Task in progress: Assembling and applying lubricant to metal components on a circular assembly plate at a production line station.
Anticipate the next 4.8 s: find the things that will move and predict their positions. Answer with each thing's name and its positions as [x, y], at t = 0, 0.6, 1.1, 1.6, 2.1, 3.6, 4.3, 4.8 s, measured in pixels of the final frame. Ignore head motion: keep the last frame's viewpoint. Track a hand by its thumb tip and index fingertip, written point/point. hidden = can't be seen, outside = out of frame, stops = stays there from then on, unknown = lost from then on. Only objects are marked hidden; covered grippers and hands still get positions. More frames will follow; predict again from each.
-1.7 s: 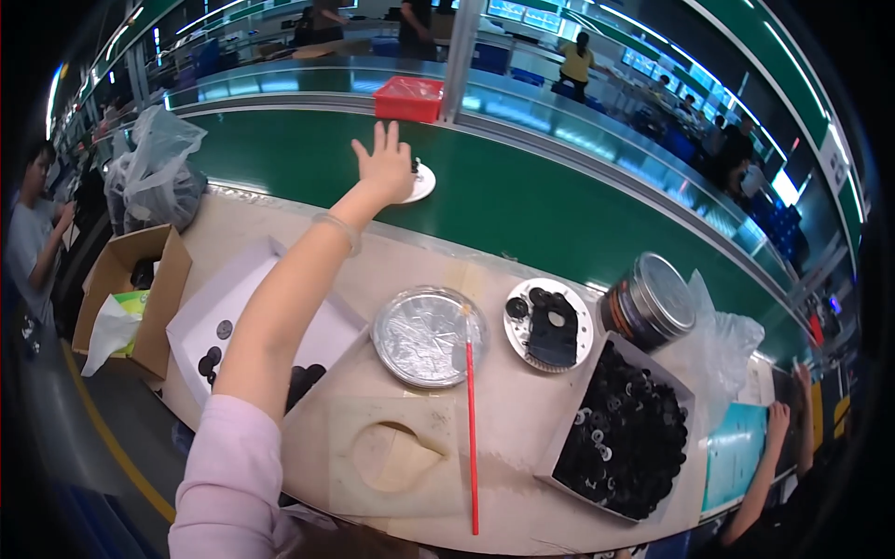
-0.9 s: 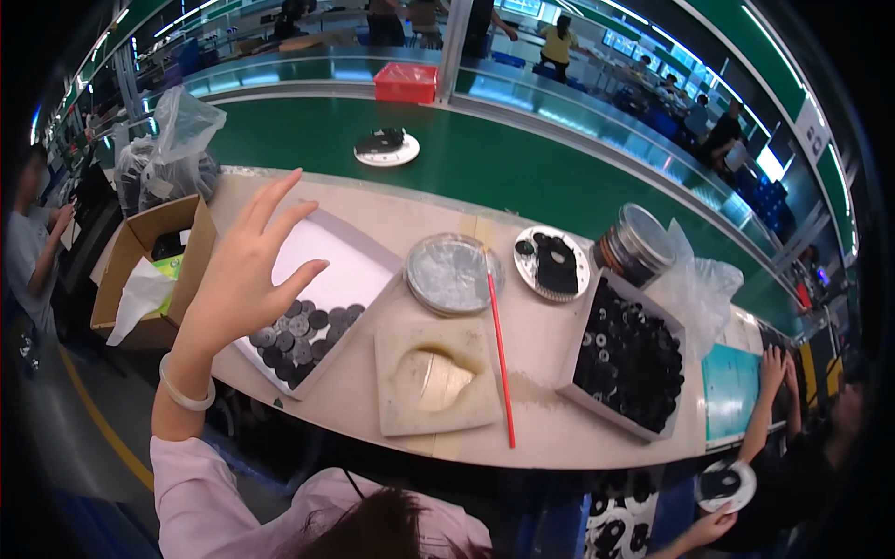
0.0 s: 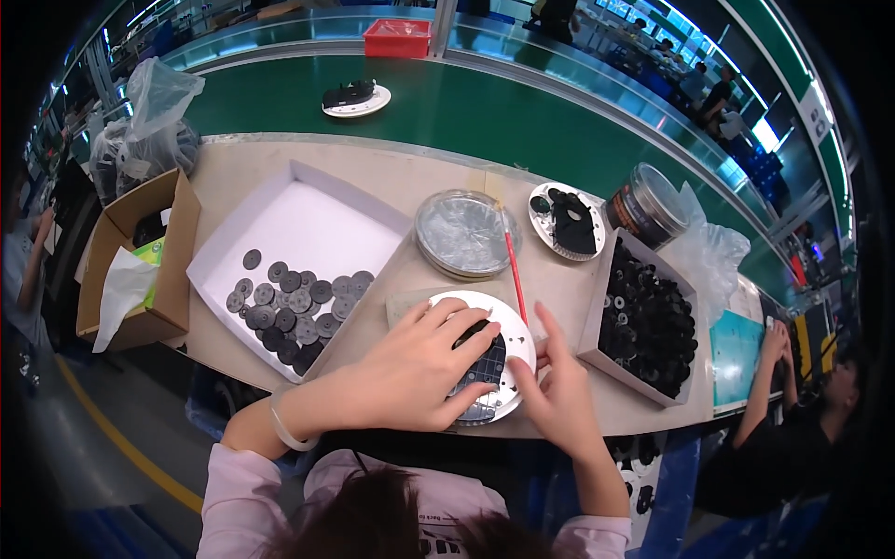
large dark plastic gear: hidden hidden hidden hidden hidden [329, 264] [482, 316] [483, 319]
left hand: [477, 389]/[498, 328] [467, 390]/[504, 347] [491, 386]/[503, 340] [502, 384]/[505, 343] [507, 392]/[499, 347] [506, 392]/[506, 345] [491, 407]/[471, 347] [489, 406]/[477, 337]
right hand: [513, 363]/[534, 314] [522, 359]/[525, 313] [514, 374]/[520, 325] [522, 311]/[513, 267] [329, 298]/[338, 283] [344, 267]/[339, 264] [492, 328]/[502, 342] [501, 339]/[516, 344]

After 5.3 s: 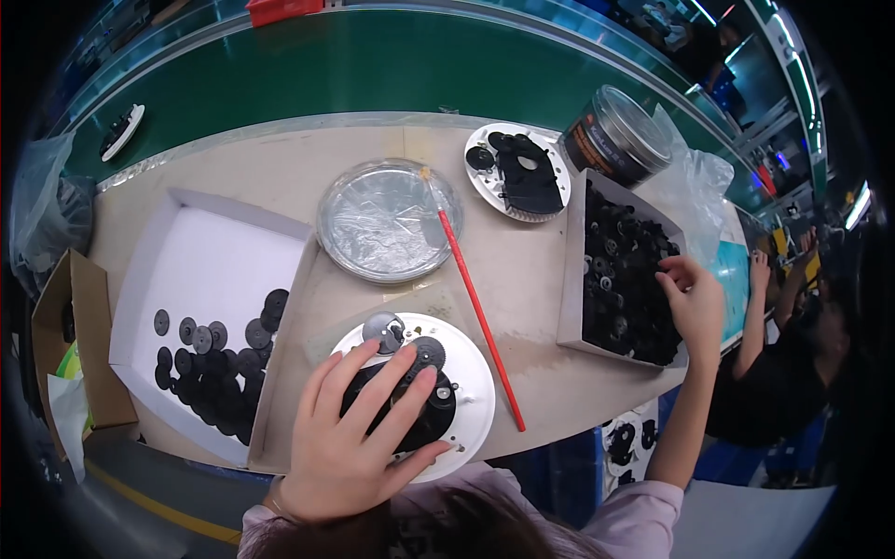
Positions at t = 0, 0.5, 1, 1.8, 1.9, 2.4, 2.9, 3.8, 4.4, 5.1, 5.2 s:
black plastic gear: hidden hidden [623, 276] [444, 389] stops
small black plastic gear: hidden hidden hidden hidden hidden hidden hidden [591, 263] [449, 364] [423, 372] [423, 372]
left hand: [429, 446]/[428, 381] [427, 437]/[424, 377] [421, 433]/[420, 376] [444, 443]/[418, 401] [443, 443]/[418, 402] [447, 443]/[420, 403] [447, 445]/[425, 402] [433, 439]/[441, 405] [445, 444]/[445, 409] [442, 440]/[442, 382] [441, 441]/[441, 383]
right hand: [662, 276]/[667, 267] [635, 279]/[637, 264] [626, 277]/[626, 269] [455, 378]/[458, 381] [451, 377]/[458, 381] [456, 379]/[468, 385] [454, 386]/[478, 386] [601, 268]/[604, 254] [461, 360]/[466, 367] [458, 363]/[467, 324] [474, 339]/[477, 308]

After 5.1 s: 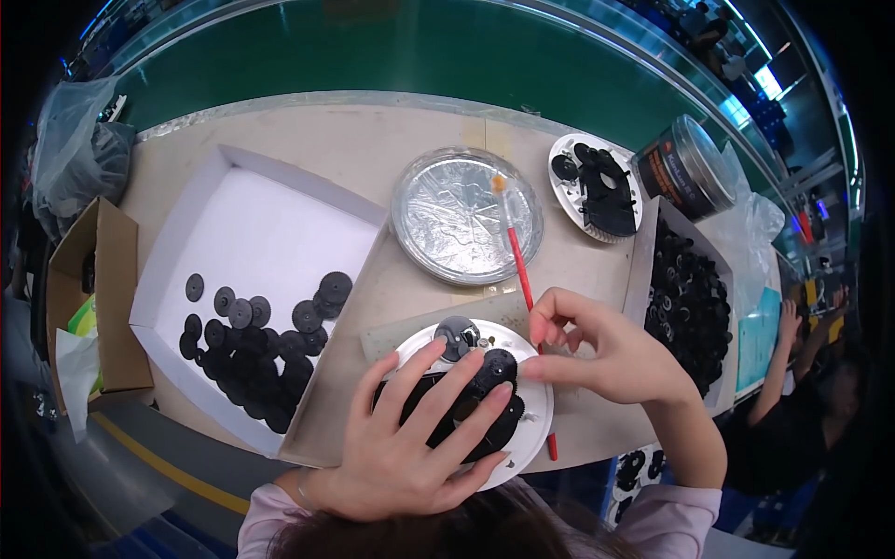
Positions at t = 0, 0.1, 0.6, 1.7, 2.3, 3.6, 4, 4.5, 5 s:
white round assembly plate with black housing: [470, 402] [468, 400] [467, 398] [465, 408] hidden [474, 405] [478, 401] [480, 398] [467, 439]
red-handled brush: [530, 303] [530, 303] [540, 311] [672, 262] [645, 254] [653, 461] [659, 461] [672, 467] [587, 319]
right hand: [522, 376]/[536, 338] [544, 355]/[551, 324] [559, 323]/[539, 307] [671, 257]/[665, 250] [596, 230]/[602, 227] [692, 480]/[692, 457] [701, 487]/[692, 467] [710, 492]/[709, 469] [583, 317]/[567, 295]

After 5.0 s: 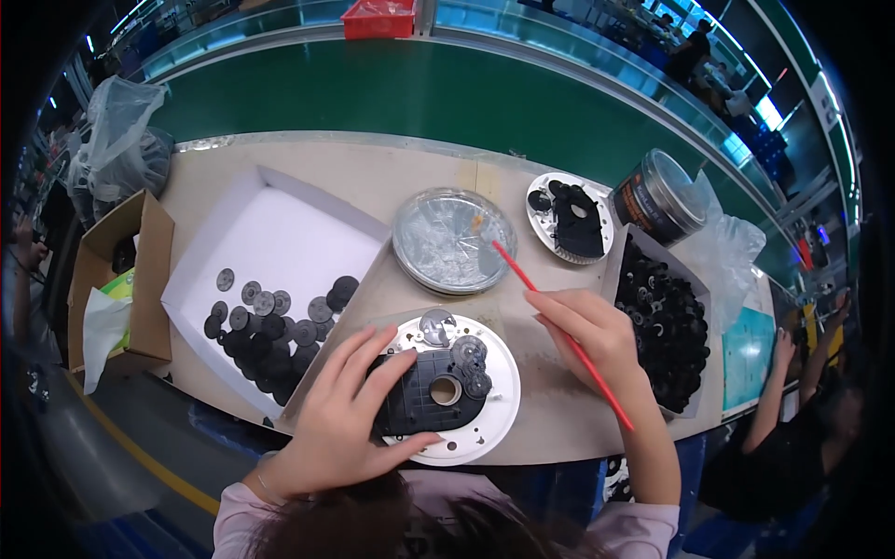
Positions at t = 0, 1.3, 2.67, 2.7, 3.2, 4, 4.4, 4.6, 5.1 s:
white round assembly plate with black housing: [441, 389] [364, 88] [244, 99] stops
white round assembly plate with black housing: hidden [612, 494] [452, 386] stops
red-handled brush: [555, 319] [545, 292] stops
large dark plastic gear: hidden hidden hidden hidden hidden [346, 285] [345, 286] [347, 292] [498, 316]
left hand: [434, 436]/[414, 361] [347, 64]/[346, 32] [446, 386]/[421, 314] [455, 395]/[422, 316] [452, 413]/[470, 315] [502, 424]/[485, 324] [507, 425]/[496, 355] [509, 427]/[496, 356] [474, 426]/[450, 354]
right hand: [554, 319]/[536, 297] [599, 458]/[609, 467] [487, 404]/[531, 361] [485, 407]/[528, 364] [502, 444]/[525, 393] [575, 350]/[584, 311] [355, 279]/[347, 259] [362, 285]/[357, 268] [506, 315]/[516, 306]

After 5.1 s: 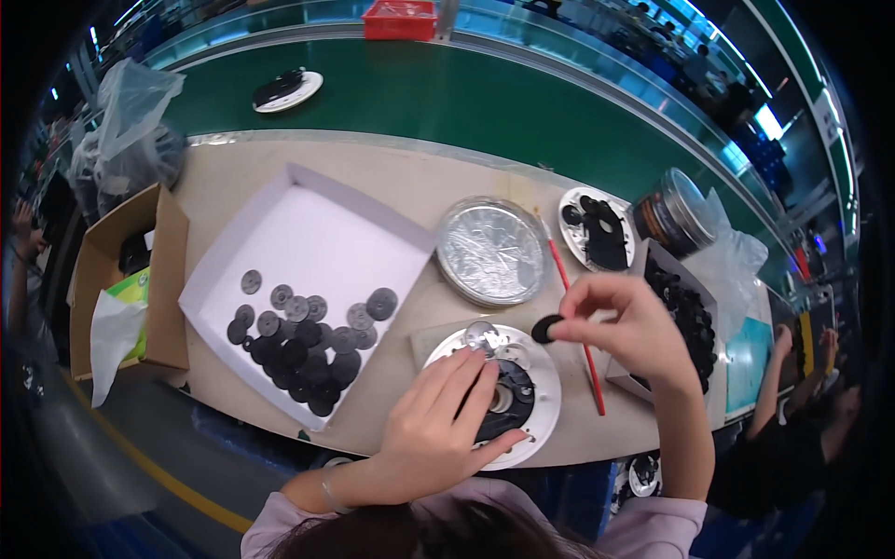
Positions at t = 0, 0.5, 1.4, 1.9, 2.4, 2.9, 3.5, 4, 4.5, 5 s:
large dark plastic gear: [547, 330] [514, 355] stops
black plastic gear: hidden hidden hidden [685, 315] [533, 384] [525, 389] stops
left hand: [511, 433]/[494, 365] [506, 433]/[507, 371] [487, 429]/[503, 374] [492, 427]/[504, 377] [501, 435]/[508, 394] [507, 434]/[517, 401] [496, 432]/[514, 396] [499, 437]/[519, 402] [505, 441]/[521, 405] [510, 442]/[522, 406]
right hand: [548, 328]/[557, 320] [510, 347]/[526, 361] [700, 345]/[703, 331] [681, 322]/[686, 316] [531, 385]/[531, 390] [520, 390]/[539, 392] [654, 323]/[659, 313] [671, 311]/[664, 294] [535, 370]/[534, 367] [523, 375]/[538, 364]

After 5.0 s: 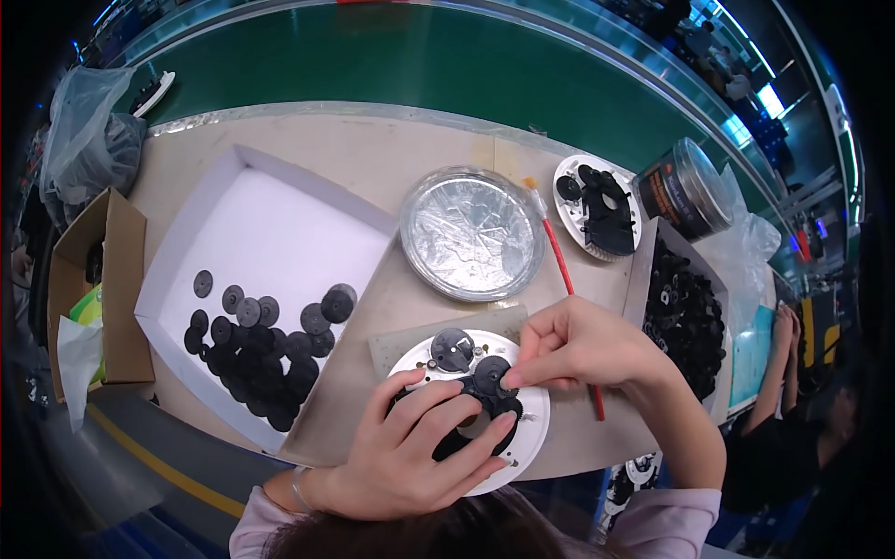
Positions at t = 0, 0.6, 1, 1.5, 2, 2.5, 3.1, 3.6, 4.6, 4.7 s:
red-handled brush: [571, 293] [571, 293] [571, 293] [571, 293] [571, 293] [574, 300] [616, 292] [625, 328] [648, 258] [653, 240]
round metal lubricant lid: [471, 233] [471, 233] [471, 233] [471, 233] [471, 233] [471, 233] [471, 233] [471, 233] [498, 227] [498, 226]
left hand: [495, 460]/[509, 426] [487, 456]/[509, 409] [492, 457]/[498, 410] [491, 455]/[492, 414] [489, 455]/[501, 406] [483, 459]/[496, 408] [485, 459]/[499, 406] [493, 460]/[502, 412] stops
right hand: [511, 387]/[530, 372] [500, 389]/[526, 332] [501, 388]/[529, 331] [501, 382]/[531, 335] [501, 381]/[536, 333] [600, 324]/[582, 305] [606, 279]/[598, 272] [592, 287]/[590, 284] [645, 254]/[631, 247] [676, 242]/[657, 239]

